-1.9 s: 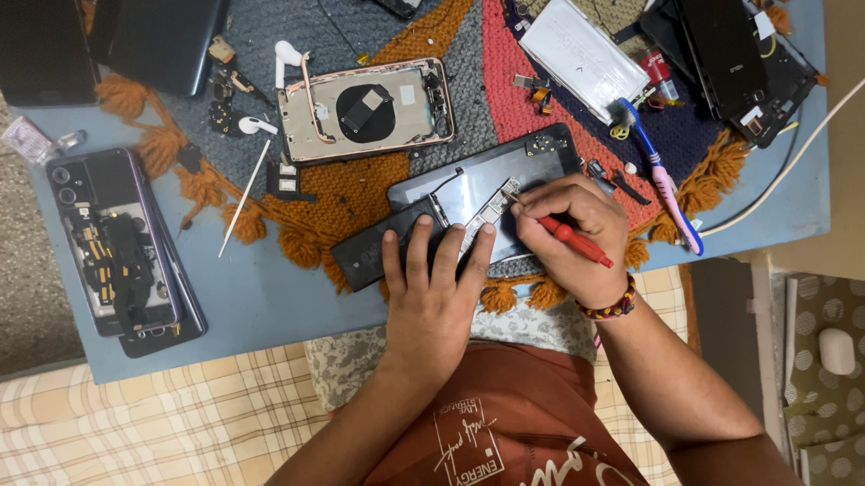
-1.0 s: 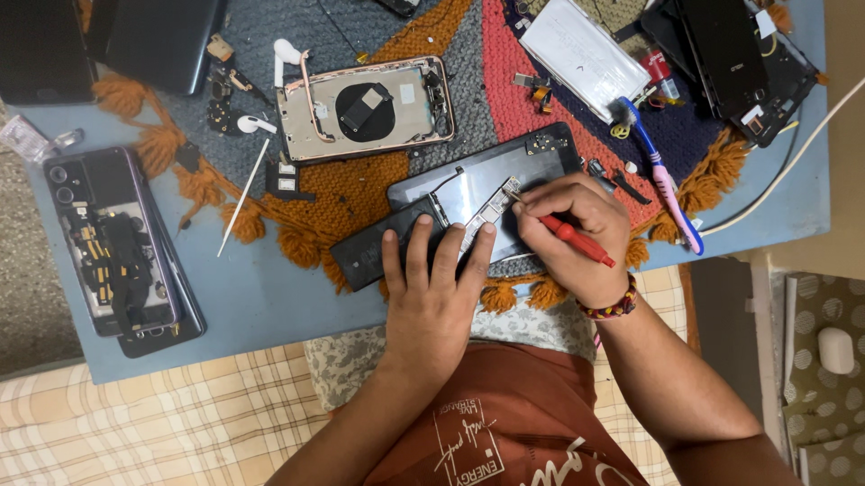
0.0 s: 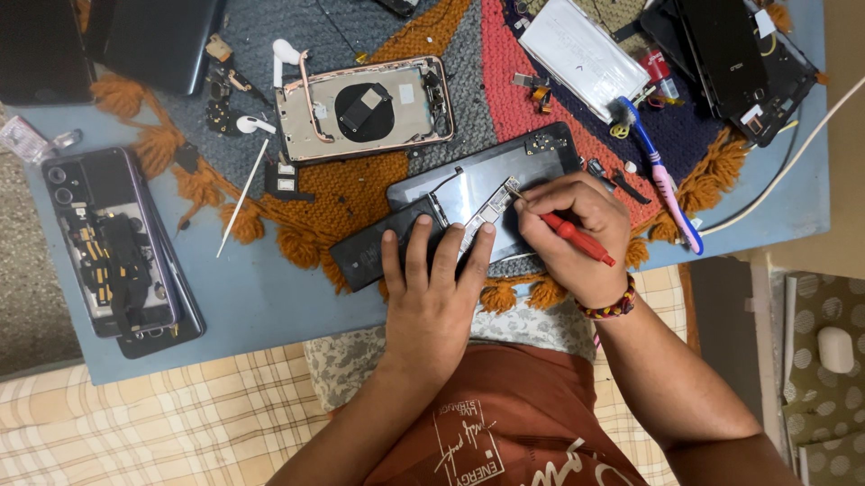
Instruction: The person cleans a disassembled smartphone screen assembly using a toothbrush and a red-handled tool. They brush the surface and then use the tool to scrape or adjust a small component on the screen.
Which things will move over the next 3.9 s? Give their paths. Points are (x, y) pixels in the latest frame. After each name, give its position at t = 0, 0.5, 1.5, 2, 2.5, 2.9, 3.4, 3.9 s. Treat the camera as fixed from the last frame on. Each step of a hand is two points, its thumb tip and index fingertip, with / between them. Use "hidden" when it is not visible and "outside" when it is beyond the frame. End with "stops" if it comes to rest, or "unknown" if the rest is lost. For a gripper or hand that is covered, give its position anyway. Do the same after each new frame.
red-handled screwdriver: (565, 229) (566, 229) (573, 228) (575, 251) (572, 250) (570, 251) (568, 246) (567, 244)
right hand: (522, 210)/(533, 210) (523, 210)/(534, 209) (528, 209)/(540, 208) (528, 237)/(544, 235) (528, 237)/(540, 234) (527, 237)/(539, 235) (525, 231)/(538, 230) (524, 228)/(535, 228)

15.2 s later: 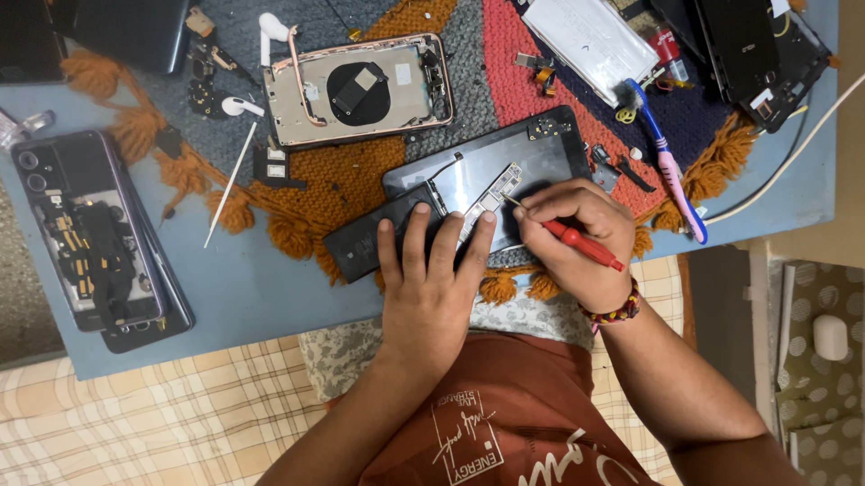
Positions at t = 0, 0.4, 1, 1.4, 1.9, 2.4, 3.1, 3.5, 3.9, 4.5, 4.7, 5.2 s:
red-handled screwdriver: (568, 235) (570, 236) (581, 223) (582, 220) (582, 219) (583, 224) (569, 239) (564, 239) (563, 240) (563, 243) (562, 240) (555, 241)
right hand: (523, 216)/(535, 217) (522, 219)/(537, 218) (537, 201)/(552, 205) (540, 197)/(554, 200) (541, 195)/(554, 196) (537, 200)/(555, 202) (521, 220)/(536, 221) (516, 224)/(531, 222) (516, 225)/(530, 224) (515, 228)/(529, 224) (517, 226)/(529, 223) (509, 230)/(525, 226)

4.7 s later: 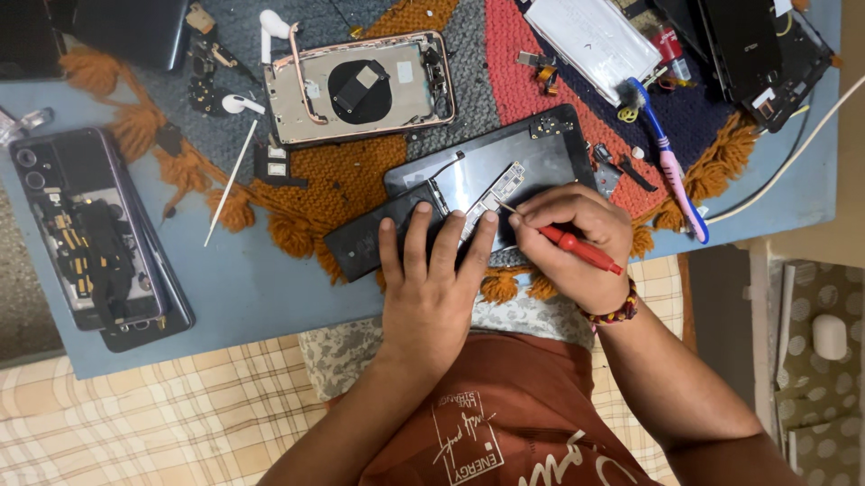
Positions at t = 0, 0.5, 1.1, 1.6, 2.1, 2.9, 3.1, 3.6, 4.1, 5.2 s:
red-handled screwdriver: (564, 240) (557, 242) (560, 237) (606, 217) (603, 157) (600, 146) stops
blue and pink toothbrush: (668, 159) (668, 159) (668, 159) (668, 159) (668, 159) (668, 159) (668, 159) (677, 159) (684, 164) (572, 251)
left hand: (471, 262)/(490, 218) (470, 260)/(489, 219) (473, 260)/(489, 219) (470, 258)/(491, 216) (467, 255)/(490, 215) (468, 257)/(490, 214) (468, 257)/(491, 214) (467, 259)/(490, 213) (465, 257)/(490, 214) (453, 263)/(489, 213)
right hand: (518, 226)/(531, 223) (511, 230)/(526, 226) (514, 225)/(527, 220) (565, 207)/(571, 205) (585, 183)/(608, 159) (609, 180)/(628, 158) (606, 179)/(625, 160) (654, 165)/(670, 159) (671, 171)/(684, 162) (557, 267)/(570, 238)

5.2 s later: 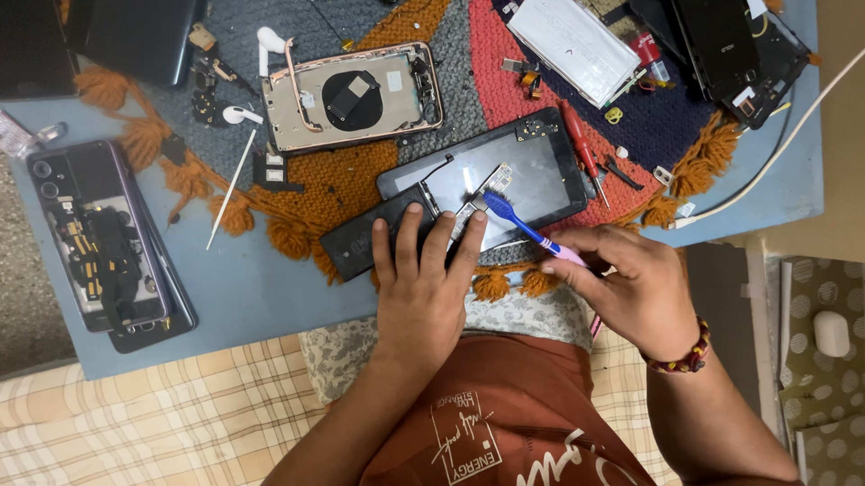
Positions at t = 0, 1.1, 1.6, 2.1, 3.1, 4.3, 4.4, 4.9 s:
blue and pink toothbrush: (558, 250) (547, 252) (553, 238) (554, 238) (548, 246) (547, 246) (543, 250) (558, 231)
right hand: (547, 268)/(558, 240) (545, 265)/(543, 240) (550, 250)/(545, 230) (551, 246)/(548, 223) (543, 254)/(541, 233) (544, 253)/(540, 230) (542, 256)/(538, 232) (553, 242)/(550, 221)

